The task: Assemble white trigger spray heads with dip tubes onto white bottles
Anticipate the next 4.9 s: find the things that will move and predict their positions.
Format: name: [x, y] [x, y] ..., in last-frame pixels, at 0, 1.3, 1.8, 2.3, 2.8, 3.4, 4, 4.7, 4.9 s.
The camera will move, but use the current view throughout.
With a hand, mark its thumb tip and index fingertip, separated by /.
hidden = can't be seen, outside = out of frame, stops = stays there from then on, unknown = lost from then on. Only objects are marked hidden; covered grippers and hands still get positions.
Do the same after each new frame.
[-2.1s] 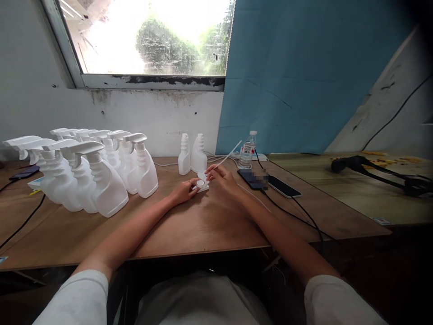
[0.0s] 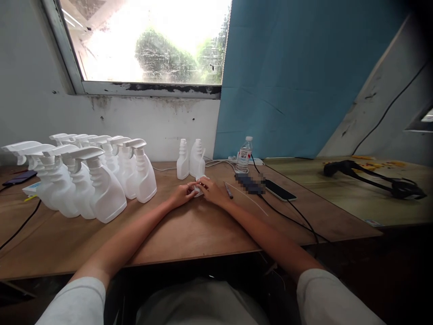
white plastic bottle: [183, 162] [179, 161] [181, 166] [205, 176] [218, 187] [217, 188] [217, 187] [217, 191] [217, 191]
white trigger spray head: [197, 190] [254, 155] [257, 153] [238, 158] [227, 147] [221, 148] stops
thin white dip tube: [202, 165] [218, 151] [221, 155] [228, 166] hidden hidden hidden hidden hidden
left hand: [197, 191]/[198, 184] [172, 175]/[170, 165] [171, 178]/[173, 167] [189, 185]/[192, 175] [210, 197]/[209, 186] [212, 197]/[210, 184] [219, 146]/[219, 144] stops
right hand: [198, 184]/[198, 186] [251, 156]/[253, 152] [257, 155]/[257, 149] [242, 158]/[240, 152] [229, 154]/[225, 154] [219, 161]/[223, 158] [225, 157]/[219, 156] [219, 158]/[218, 157] [223, 157]/[218, 158]

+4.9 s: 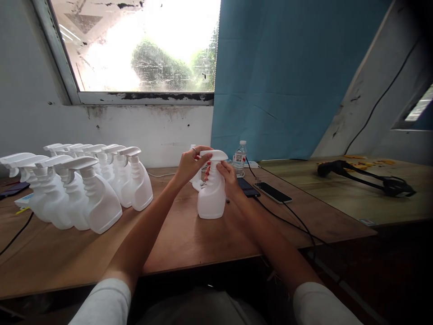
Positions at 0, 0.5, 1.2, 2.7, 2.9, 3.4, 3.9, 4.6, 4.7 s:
white plastic bottle: [212, 197] [212, 196] [212, 200] [117, 209] stops
white trigger spray head: [216, 156] [214, 156] [213, 158] [98, 166] stops
white trigger spray head: [201, 185] [201, 185] [201, 185] [190, 191] [192, 192] [191, 192] [193, 195] stops
left hand: [212, 154]/[213, 152] [212, 166]/[208, 153] [213, 201]/[209, 192] [188, 216]/[189, 201] [194, 198]/[192, 187] [191, 194]/[191, 190] [194, 198]/[194, 194] stops
right hand: [216, 164]/[212, 164] [212, 164]/[213, 160] [210, 176]/[205, 170] [199, 197]/[193, 193] [197, 198]/[193, 195] [198, 196]/[196, 191] [196, 192]/[193, 184] [200, 193]/[195, 194] [200, 193]/[195, 194]

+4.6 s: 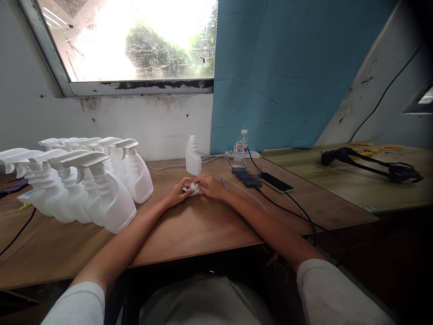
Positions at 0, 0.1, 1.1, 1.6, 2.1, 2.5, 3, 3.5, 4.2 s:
thin white dip tube: [248, 191] [248, 191] [248, 191] [248, 191] [240, 188] [227, 168] [214, 160] [215, 161] [204, 161]
right hand: [200, 184]/[195, 186] [200, 185]/[195, 186] [197, 188]/[195, 188] [198, 190]/[191, 186] [232, 184]/[233, 183] [225, 163]/[224, 162] [218, 159]/[217, 159] [217, 160]/[215, 159] [193, 180]/[196, 183]

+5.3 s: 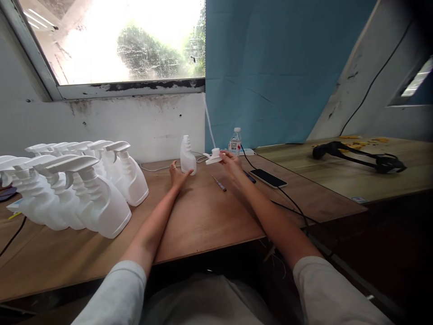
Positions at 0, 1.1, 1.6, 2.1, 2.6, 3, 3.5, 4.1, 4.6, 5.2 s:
white plastic bottle: [187, 157] [183, 177] [183, 177] [182, 177] [184, 179] [185, 178] [186, 180] stops
white trigger spray head: [214, 157] [247, 107] [241, 85] [224, 89] [185, 141] [187, 139] [186, 141] [187, 142] [184, 142] [184, 145]
thin white dip tube: [208, 121] [209, 127] [201, 117] [193, 120] hidden hidden hidden hidden hidden hidden
left hand: [192, 170]/[177, 160] [181, 188]/[181, 180] [182, 189]/[178, 185] [183, 190]/[178, 186] [184, 191]/[176, 187] [184, 191]/[180, 180] [182, 192]/[177, 188] [180, 134]/[181, 133] [178, 139]/[178, 139] [178, 140]/[178, 141]
right hand: [220, 155]/[220, 153] [247, 102]/[244, 97] [237, 79]/[233, 72] [220, 86]/[215, 81] [180, 148]/[172, 148] [194, 133]/[195, 132] [185, 149]/[187, 145] [183, 152]/[184, 150] [183, 152]/[186, 149] [183, 152]/[184, 153]

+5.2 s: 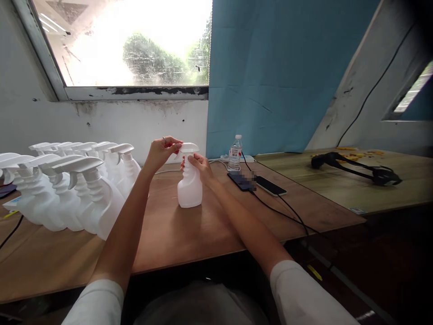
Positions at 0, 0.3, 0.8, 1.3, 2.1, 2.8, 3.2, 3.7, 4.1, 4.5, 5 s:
white plastic bottle: [190, 187] [191, 187] [195, 193] [199, 190] [195, 189] stops
white trigger spray head: [189, 149] [190, 149] [193, 151] [202, 151] [195, 150] stops
left hand: [183, 144]/[183, 145] [183, 145]/[183, 145] [185, 178]/[191, 173] [193, 193]/[196, 183] [195, 197]/[192, 179] stops
right hand: [188, 156]/[188, 157] [183, 156]/[190, 157] [194, 158]/[190, 162] [209, 150]/[189, 159] [201, 160]/[188, 158] [196, 163]/[188, 158] [192, 166]/[187, 159] stops

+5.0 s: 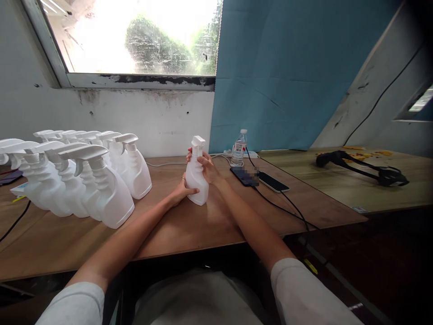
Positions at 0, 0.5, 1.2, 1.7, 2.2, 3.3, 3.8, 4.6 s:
white plastic bottle: [197, 181] [196, 181] [174, 181] [153, 183] [152, 178] [152, 178] [184, 166] [183, 169]
white trigger spray head: [198, 144] [198, 143] [170, 141] [147, 141] [142, 142] [142, 142] [185, 133] [205, 122]
left hand: [200, 190]/[193, 169] [199, 190]/[193, 171] [178, 234]/[180, 221] [177, 236]/[180, 224] [174, 233]/[179, 231] [195, 190]/[188, 200] [189, 183]/[186, 175] [181, 168]/[187, 180]
right hand: [198, 158]/[191, 151] [198, 158]/[192, 152] [165, 153]/[168, 150] [136, 150]/[150, 142] [159, 156]/[167, 150] [155, 155]/[154, 148] [184, 135]/[185, 138] [208, 122]/[199, 125]

